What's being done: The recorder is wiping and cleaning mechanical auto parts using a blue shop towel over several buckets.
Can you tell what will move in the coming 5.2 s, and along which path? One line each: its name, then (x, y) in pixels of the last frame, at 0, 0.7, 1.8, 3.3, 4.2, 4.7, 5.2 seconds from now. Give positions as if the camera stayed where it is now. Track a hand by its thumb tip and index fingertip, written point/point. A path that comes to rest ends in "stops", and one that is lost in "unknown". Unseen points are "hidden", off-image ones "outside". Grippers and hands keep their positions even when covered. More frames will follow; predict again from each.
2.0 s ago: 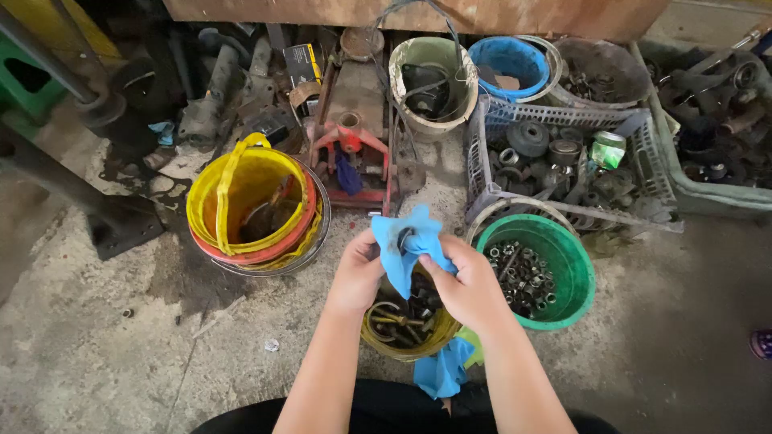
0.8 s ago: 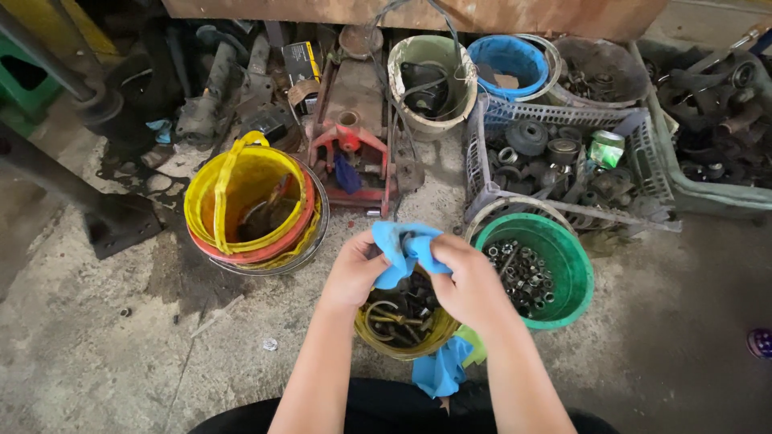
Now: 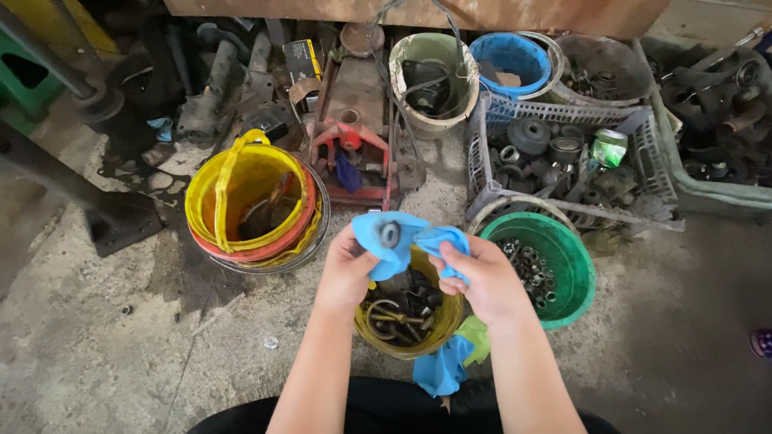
crumpled blue shop towel: (444, 247) (429, 250) (424, 250) (407, 254) (403, 258) (411, 253) (411, 259)
left hand: (383, 245)/(382, 224) (382, 254)/(382, 228) (395, 257)/(396, 231) (378, 247)/(382, 231) (380, 247)/(383, 230) (387, 252)/(390, 229) (381, 248)/(384, 233)
right hand: (445, 247)/(436, 253) (425, 261)/(422, 269) (418, 255)/(415, 265) (421, 275)/(409, 259) (418, 280)/(403, 259) (420, 268)/(415, 253) (428, 278)/(412, 254)

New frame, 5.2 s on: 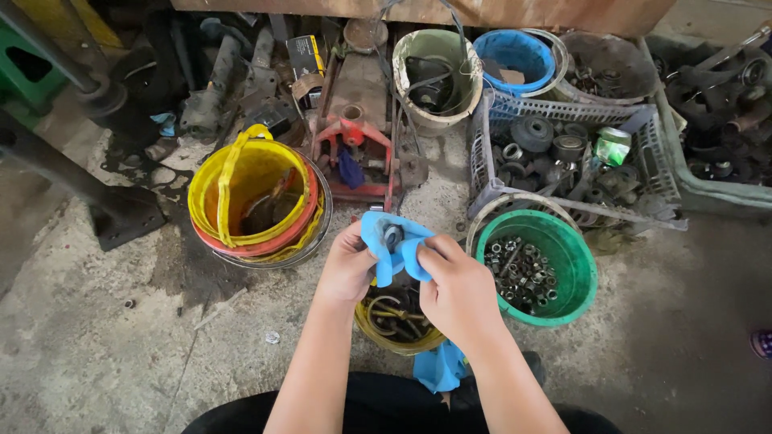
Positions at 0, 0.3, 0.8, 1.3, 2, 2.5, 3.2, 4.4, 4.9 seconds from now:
crumpled blue shop towel: (414, 257) (418, 251) (414, 259) (410, 253) (418, 248) (415, 255) (432, 249) (411, 256) (417, 243)
right hand: (431, 276)/(415, 252) (428, 269)/(419, 248) (431, 278)/(415, 256) (421, 272)/(413, 254) (427, 270)/(420, 244) (428, 271)/(416, 252) (426, 255)/(423, 245) (419, 269)/(406, 250) (424, 259)/(413, 238)

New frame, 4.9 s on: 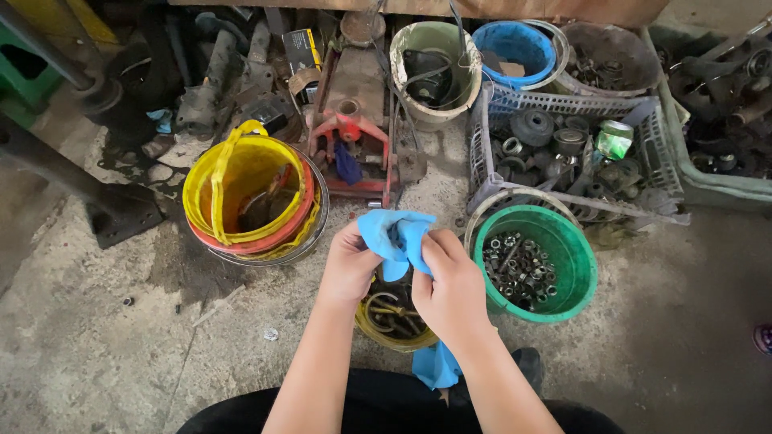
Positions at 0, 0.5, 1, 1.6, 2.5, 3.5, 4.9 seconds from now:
crumpled blue shop towel: (416, 244) (424, 246) (423, 246) (429, 245) (414, 252) (424, 246) (439, 243)
right hand: (423, 259)/(413, 238) (433, 261)/(424, 239) (433, 262)/(422, 243) (440, 260)/(428, 240) (430, 269)/(417, 244) (435, 261)/(426, 241) (420, 245)/(429, 235)

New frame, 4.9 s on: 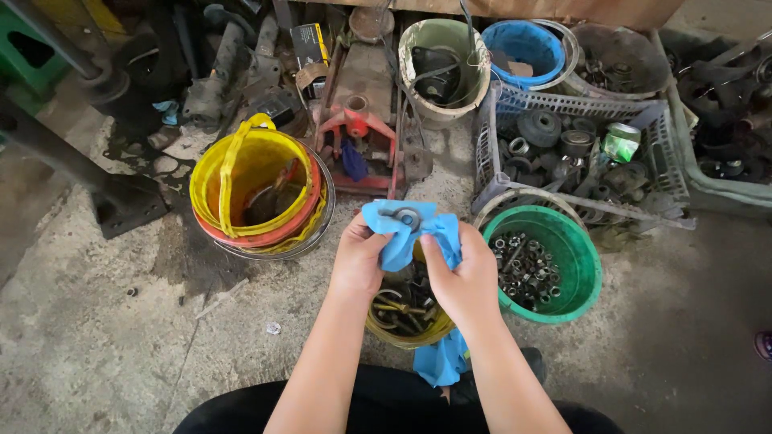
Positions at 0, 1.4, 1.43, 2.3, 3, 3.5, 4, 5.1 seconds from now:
stained blue shop towel: (391, 230) (387, 225) (387, 225) (392, 223) (384, 221) (396, 221) (379, 217) (395, 226)
crumpled blue shop towel: (445, 237) (427, 248) (427, 248) (424, 237) (428, 238) (440, 236) (416, 244) (434, 238)
left hand: (394, 232)/(392, 212) (391, 225)/(397, 212) (393, 227)/(398, 214) (399, 235)/(401, 222) (393, 229)/(395, 219) (406, 237)/(411, 224) (390, 226)/(389, 212) (406, 238)/(409, 224)
right hand: (426, 239)/(436, 229) (419, 245)/(431, 245) (417, 245)/(430, 245) (428, 247)/(427, 235) (433, 246)/(431, 235) (435, 239)/(433, 233) (421, 250)/(416, 240) (432, 241)/(431, 232)

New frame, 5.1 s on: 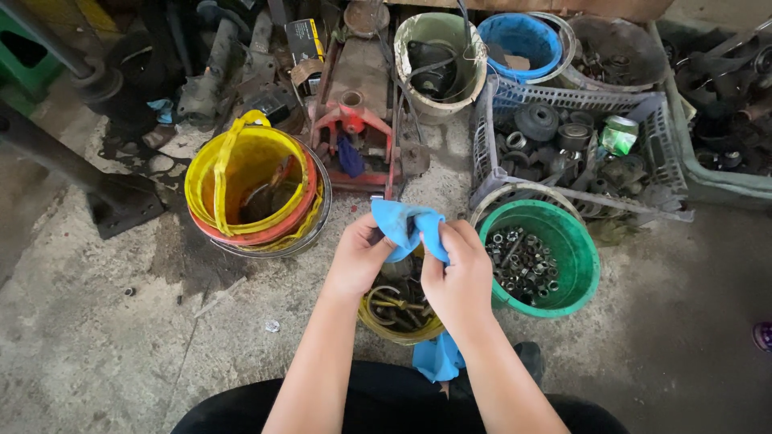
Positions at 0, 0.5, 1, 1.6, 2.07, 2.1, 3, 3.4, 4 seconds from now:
stained blue shop towel: (392, 223) (373, 218) (383, 222) (385, 221) (383, 224) (385, 224) (381, 222) (388, 225) (378, 220)
crumpled blue shop towel: (431, 234) (405, 250) (425, 239) (417, 241) (428, 236) (428, 236) (422, 242) (433, 236) (416, 241)
round metal washer: (410, 224) (388, 215) (400, 218) (404, 219) (403, 222) (404, 223) (400, 220) (409, 226) (395, 216)
left hand: (403, 235)/(406, 220) (378, 220)/(376, 202) (387, 227)/(388, 209) (396, 231)/(395, 216) (392, 231)/(391, 213) (394, 232)/(393, 214) (389, 230)/(387, 210) (399, 235)/(399, 219) (388, 225)/(384, 208)
right hand: (428, 237)/(427, 228) (411, 259)/(405, 241) (420, 242)/(422, 239) (420, 245)/(417, 234) (427, 243)/(425, 231) (429, 243)/(426, 230) (423, 247)/(420, 238) (433, 242)/(431, 236) (420, 249)/(416, 236)

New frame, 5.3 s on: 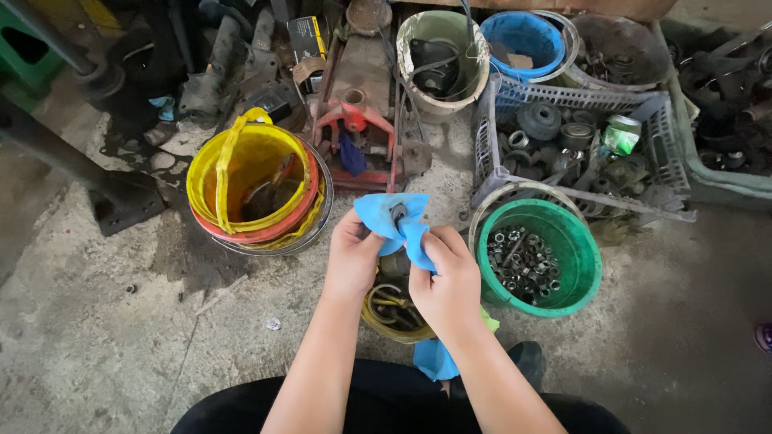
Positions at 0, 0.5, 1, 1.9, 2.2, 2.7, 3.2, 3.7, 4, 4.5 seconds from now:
stained blue shop towel: (380, 217) (386, 221) (392, 225) (387, 219) (384, 217) (379, 214) (382, 216) (387, 217) (355, 205) (358, 207)
crumpled blue shop towel: (416, 242) (424, 240) (429, 235) (449, 229) (446, 233) (437, 238) (430, 245) (438, 242) (448, 243) (431, 274)
round metal washer: (398, 213) (406, 218) (412, 225) (401, 221) (409, 223) (405, 223) (408, 224) (415, 226) (423, 231) hidden
left hand: (392, 225)/(389, 209) (396, 228)/(398, 215) (404, 235)/(405, 222) (390, 217)/(390, 202) (396, 222)/(392, 208) (393, 220)/(389, 204) (395, 223)/(391, 208) (384, 214)/(385, 201) (324, 197)/(343, 180) (329, 202)/(340, 185)
right hand: (419, 250)/(413, 237) (426, 246)/(424, 232) (432, 240)/(431, 229) (455, 212)/(450, 222) (448, 213)/(448, 226) (439, 225)/(430, 231) (429, 237)/(423, 231) (434, 232)/(429, 224) (445, 233)/(439, 223) (428, 274)/(426, 255)

